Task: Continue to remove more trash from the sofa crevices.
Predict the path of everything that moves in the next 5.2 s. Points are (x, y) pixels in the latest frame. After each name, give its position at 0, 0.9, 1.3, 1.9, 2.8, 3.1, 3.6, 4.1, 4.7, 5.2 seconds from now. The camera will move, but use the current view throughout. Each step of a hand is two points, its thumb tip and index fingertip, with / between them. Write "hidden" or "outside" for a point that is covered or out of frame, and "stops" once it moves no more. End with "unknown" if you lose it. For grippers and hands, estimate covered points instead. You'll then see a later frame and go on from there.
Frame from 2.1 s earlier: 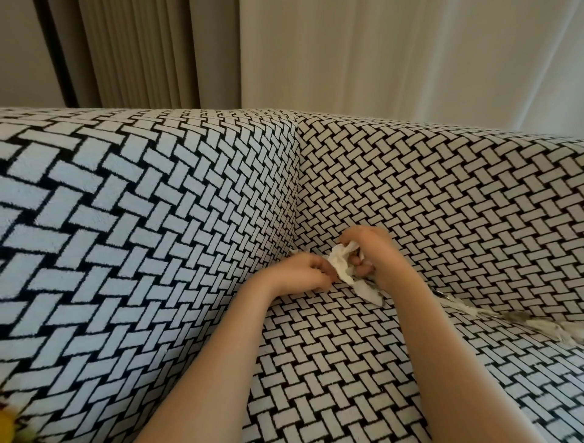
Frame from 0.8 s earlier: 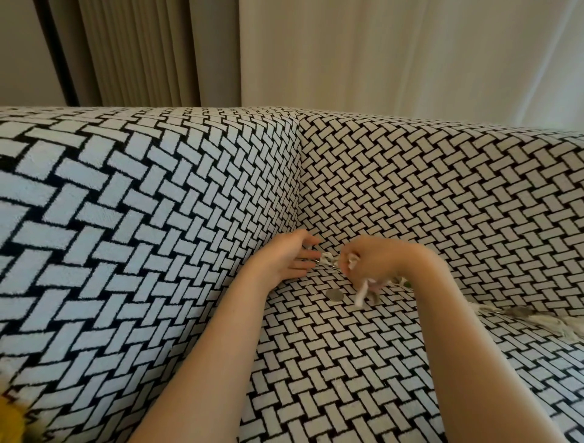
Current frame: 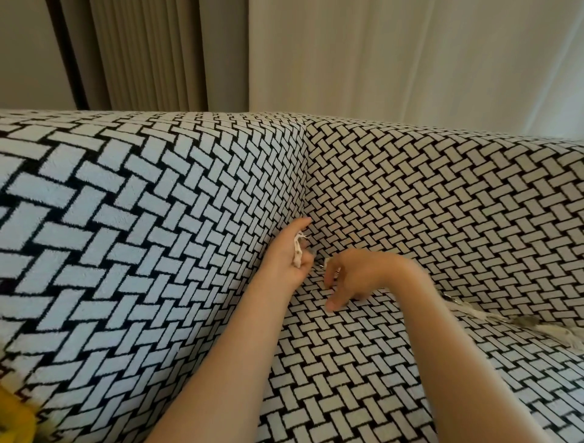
small twisted white paper scrap: (298, 249) (274, 273) (277, 275) (256, 304) hidden hidden hidden hidden outside hidden
yellow zip pouch: (16, 417) (16, 417) (16, 417) (16, 417) (16, 417) (16, 417) (16, 417) (20, 433) outside outside
left hand: (313, 221)/(308, 230) (279, 268)/(295, 258) (280, 282)/(299, 270) (260, 300)/(276, 284) (264, 316)/(251, 307) (252, 325)/(251, 323) (151, 365)/(158, 392) outside outside unknown
right hand: (322, 306)/(323, 285) (306, 243)/(302, 227) (286, 261)/(299, 258) (297, 255)/(300, 254) (259, 298)/(261, 303) (243, 296)/(251, 313) (176, 331)/(158, 347) outside outside unknown

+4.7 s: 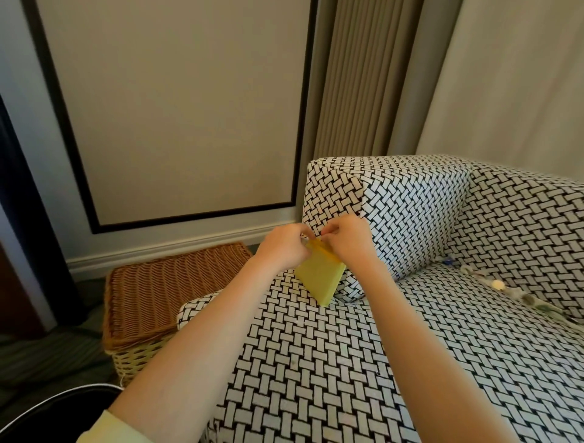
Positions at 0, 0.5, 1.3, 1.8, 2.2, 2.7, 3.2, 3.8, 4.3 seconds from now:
crumpled white tissue scraps: hidden hidden (80, 389) outside outside outside hidden hidden hidden
yellow zip pouch: (320, 271) (321, 259) stops
left hand: (307, 246)/(318, 236) (245, 205)/(258, 221) (42, 403)/(71, 378) (48, 426)/(65, 403) (110, 324)/(128, 321) (212, 209)/(213, 202) (391, 66)/(406, 48) outside (560, 120)/(579, 110)
right hand: (327, 235)/(322, 236) (234, 231)/(235, 204) (72, 394)/(63, 372) (89, 405)/(78, 395) (117, 344)/(108, 337) (218, 209)/(209, 200) (398, 62)/(390, 52) outside outside

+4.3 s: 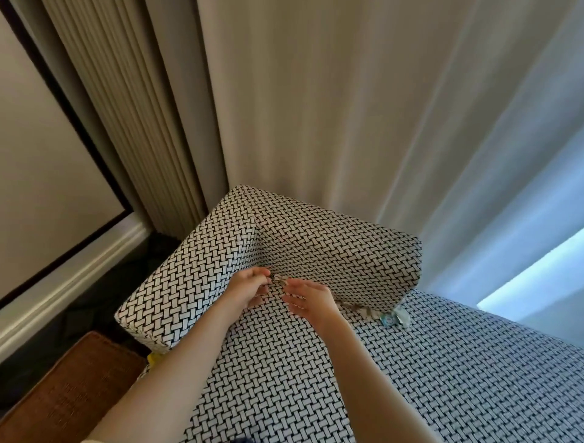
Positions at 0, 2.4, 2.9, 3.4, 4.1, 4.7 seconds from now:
left hand: (265, 279)/(271, 274) (280, 274)/(273, 264) (277, 278)/(275, 276) (278, 278)/(282, 274) (278, 273)/(274, 274) (273, 272)/(271, 276)
right hand: (292, 286)/(285, 281) (283, 280)/(280, 283) (280, 283)/(278, 271) (281, 281)/(278, 274) (283, 282)/(280, 284) (282, 283)/(280, 281)

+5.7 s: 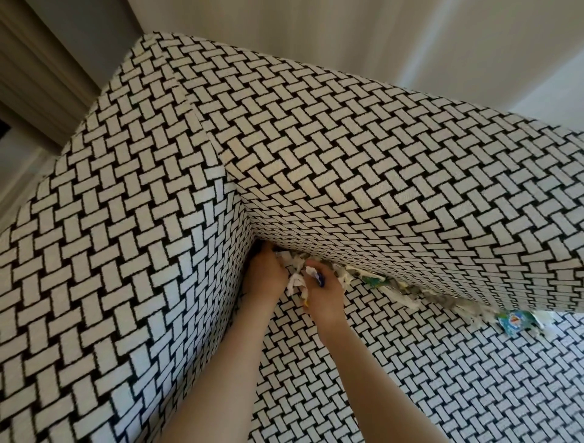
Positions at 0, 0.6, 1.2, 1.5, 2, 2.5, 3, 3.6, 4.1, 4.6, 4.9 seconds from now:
wad of tissue and colorful wrappers: (303, 279) (292, 282) (321, 292) (333, 272) (327, 274) (317, 279) (317, 282) (320, 279) (309, 295) (307, 280) (306, 272)
left hand: (278, 261)/(275, 243) (281, 284)/(282, 270) (270, 267)/(278, 264) (294, 263)/(299, 268) (309, 258)/(305, 255) (290, 259)/(301, 269) (310, 257)/(306, 271) (282, 257)/(287, 257) (305, 257)/(288, 246) (305, 266)/(295, 269) (301, 268)/(288, 264)
right hand: (304, 273)/(301, 262) (284, 275)/(282, 279) (328, 277)/(327, 268) (327, 272)/(316, 277) (320, 267)/(324, 260) (310, 272)/(307, 282) (299, 278)/(317, 297) (305, 272)/(306, 290) (315, 274)/(298, 266) (310, 282)/(306, 252) (309, 279)/(308, 260)

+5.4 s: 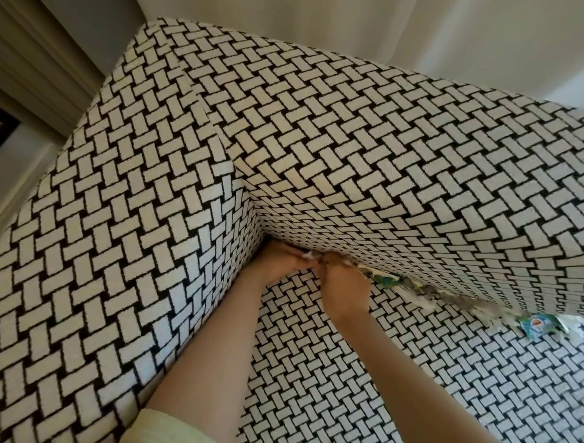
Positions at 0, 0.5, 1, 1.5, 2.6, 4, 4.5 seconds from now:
wad of tissue and colorful wrappers: (315, 257) (321, 273) (325, 295) (334, 301) (330, 309) outside outside
left hand: (319, 265)/(315, 253) (315, 303)/(329, 299) (313, 326)/(323, 331) (298, 296)/(320, 318) (309, 309)/(316, 313) outside outside
right hand: (322, 261)/(324, 259) (311, 278)/(317, 279) (329, 300)/(325, 306) (339, 312)/(334, 283) (324, 305)/(325, 298) outside unknown

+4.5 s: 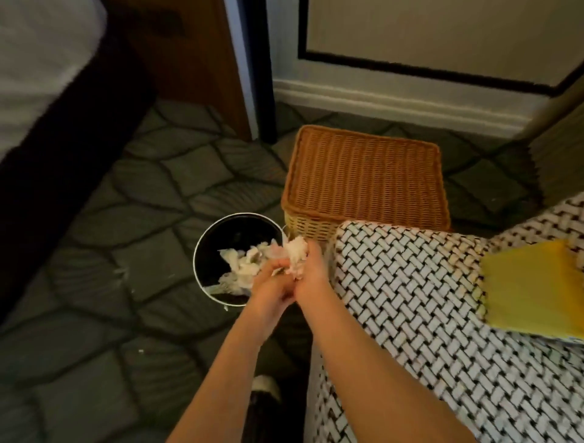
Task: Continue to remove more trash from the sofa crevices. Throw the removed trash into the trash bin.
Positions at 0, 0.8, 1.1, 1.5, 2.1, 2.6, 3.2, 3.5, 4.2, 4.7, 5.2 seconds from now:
wad of tissue and colorful wrappers: (292, 255) (253, 268) (247, 271) (247, 271) (247, 271) (247, 271) (247, 271) (247, 271) hidden hidden hidden
yellow zip pouch: (535, 289) (535, 289) (535, 289) (535, 289) (535, 289) (525, 311) (523, 314) (539, 339) (541, 322) stops
left hand: (292, 287)/(296, 267) (245, 271)/(245, 271) (245, 281)/(240, 277) (277, 252)/(288, 247) (496, 313)/(550, 307) outside outside/(583, 293) outside outside outside outside

